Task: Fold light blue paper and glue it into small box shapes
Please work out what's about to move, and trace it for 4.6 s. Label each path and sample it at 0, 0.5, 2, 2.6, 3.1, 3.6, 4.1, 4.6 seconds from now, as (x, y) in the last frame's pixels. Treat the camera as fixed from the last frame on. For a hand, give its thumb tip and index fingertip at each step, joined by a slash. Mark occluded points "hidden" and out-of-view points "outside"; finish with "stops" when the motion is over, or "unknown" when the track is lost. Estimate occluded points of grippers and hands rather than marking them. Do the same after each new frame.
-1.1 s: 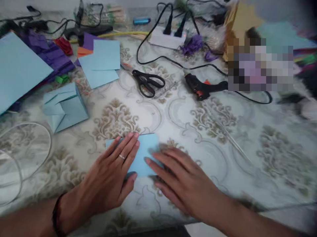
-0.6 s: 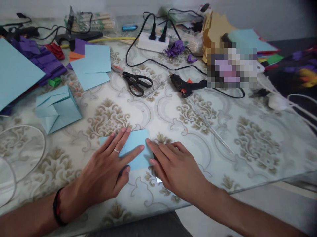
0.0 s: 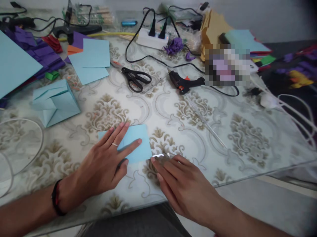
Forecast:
light blue folded paper: (129, 144) (129, 144) (129, 144) (130, 148) (122, 153) (124, 158) (128, 163) (126, 165)
left hand: (126, 159)/(143, 141) (128, 160)/(143, 142) (128, 160)/(141, 142) (126, 160)/(135, 136) (118, 138)/(119, 137) (117, 143)/(102, 158) (119, 138)/(119, 147) (117, 140)/(118, 149)
right hand: (157, 174)/(149, 158) (154, 158)/(147, 145) (159, 151)/(147, 140) (139, 137)/(137, 128) (132, 139)/(132, 137) (127, 134)/(130, 137) (126, 138)/(128, 140) (132, 142)/(133, 143)

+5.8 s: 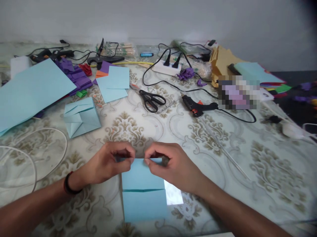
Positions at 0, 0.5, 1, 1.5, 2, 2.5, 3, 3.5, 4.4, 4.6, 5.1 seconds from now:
light blue folded paper: (144, 190) (150, 167) (139, 138) (146, 167) (143, 184) (135, 192) (138, 177) (136, 186) (152, 179) (163, 164) (150, 151)
left hand: (132, 162)/(133, 164) (140, 166)/(134, 161) (134, 156)/(134, 161) (138, 161)/(128, 164) (136, 155)/(134, 161) (136, 161)/(137, 167) (130, 149)/(126, 157) (135, 158)/(133, 161) (134, 153)/(130, 158) (131, 149)/(128, 154) (133, 148)/(133, 138)
right hand: (150, 164)/(148, 167) (157, 141)/(160, 146) (156, 141)/(159, 144) (148, 149)/(154, 152) (142, 158)/(146, 161) (142, 165)/(141, 165) (160, 144)/(161, 145) (139, 160)/(139, 163) (151, 152)/(154, 156) (163, 139)/(165, 142) (162, 132)/(162, 134)

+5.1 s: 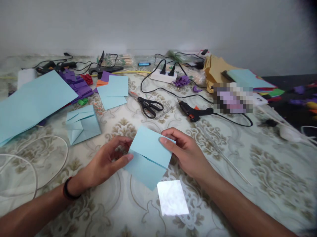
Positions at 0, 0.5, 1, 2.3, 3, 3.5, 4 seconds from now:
light blue folded paper: (149, 157) (151, 147) (150, 168) (136, 170) (132, 174) (137, 190) (133, 183)
left hand: (132, 154)/(132, 144) (130, 153)/(129, 159) (103, 164)/(114, 136) (107, 187)/(108, 160) (104, 188)/(111, 173) (111, 201)/(122, 178) (107, 200)/(116, 181)
right hand: (160, 138)/(160, 140) (168, 142)/(169, 139) (170, 163)/(175, 178) (164, 172)/(152, 165) (165, 180)/(155, 168) (152, 200)/(140, 186) (159, 188)/(144, 178)

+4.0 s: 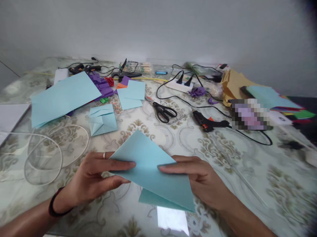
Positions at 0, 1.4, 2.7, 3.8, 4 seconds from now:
light blue folded paper: (151, 171) (146, 149) (146, 145) (148, 188) (144, 188)
left hand: (129, 179)/(138, 166) (118, 159)/(112, 156) (112, 149)/(113, 144) (118, 182)/(130, 173) (118, 181)/(127, 171)
right hand: (175, 180)/(161, 169) (176, 158)/(175, 160) (173, 152)/(176, 159) (181, 173)/(184, 168) (179, 172)/(182, 175)

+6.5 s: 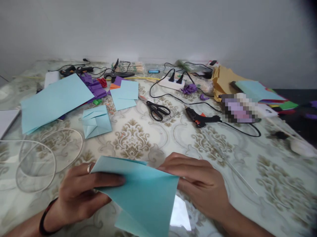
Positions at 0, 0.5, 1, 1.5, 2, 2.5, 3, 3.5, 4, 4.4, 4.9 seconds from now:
light blue folded paper: (141, 192) (134, 156) (137, 163) (143, 163) (140, 171) (139, 172) (134, 164) (134, 184) (137, 190) (140, 169) (138, 179)
left hand: (115, 186)/(123, 181) (116, 162)/(116, 152) (122, 167)/(123, 147) (122, 159)/(128, 154) (132, 173)/(128, 168) (135, 176)/(129, 169) (131, 172)/(126, 165) (119, 189)/(127, 178) (120, 182)/(141, 182) (109, 173)/(120, 136) (124, 183)/(137, 183)
right hand: (169, 181)/(159, 173) (157, 162)/(156, 170) (149, 170)/(149, 177) (150, 169)/(151, 174) (141, 179)/(147, 182) (141, 178)/(150, 185) (148, 170)/(164, 179) (166, 169)/(161, 174) (156, 169)/(154, 179) (158, 165)/(168, 176) (151, 180)/(146, 181)

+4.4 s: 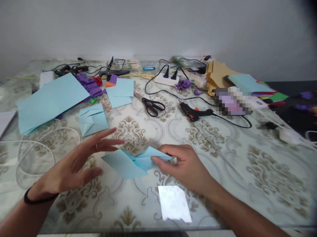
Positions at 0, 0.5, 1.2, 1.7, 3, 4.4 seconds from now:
light blue folded paper: (135, 162) (132, 170) (132, 176) (129, 161) (123, 190) (125, 147)
left hand: (105, 166)/(115, 131) (119, 174)/(131, 173) (128, 178)/(133, 177) (120, 162)/(122, 164) (132, 168)/(127, 170) (101, 133)/(112, 135)
right hand: (152, 157)/(161, 167) (145, 170)/(139, 172) (138, 173)/(134, 178) (151, 155)/(154, 157) (135, 168)/(142, 173) (159, 155)/(155, 153)

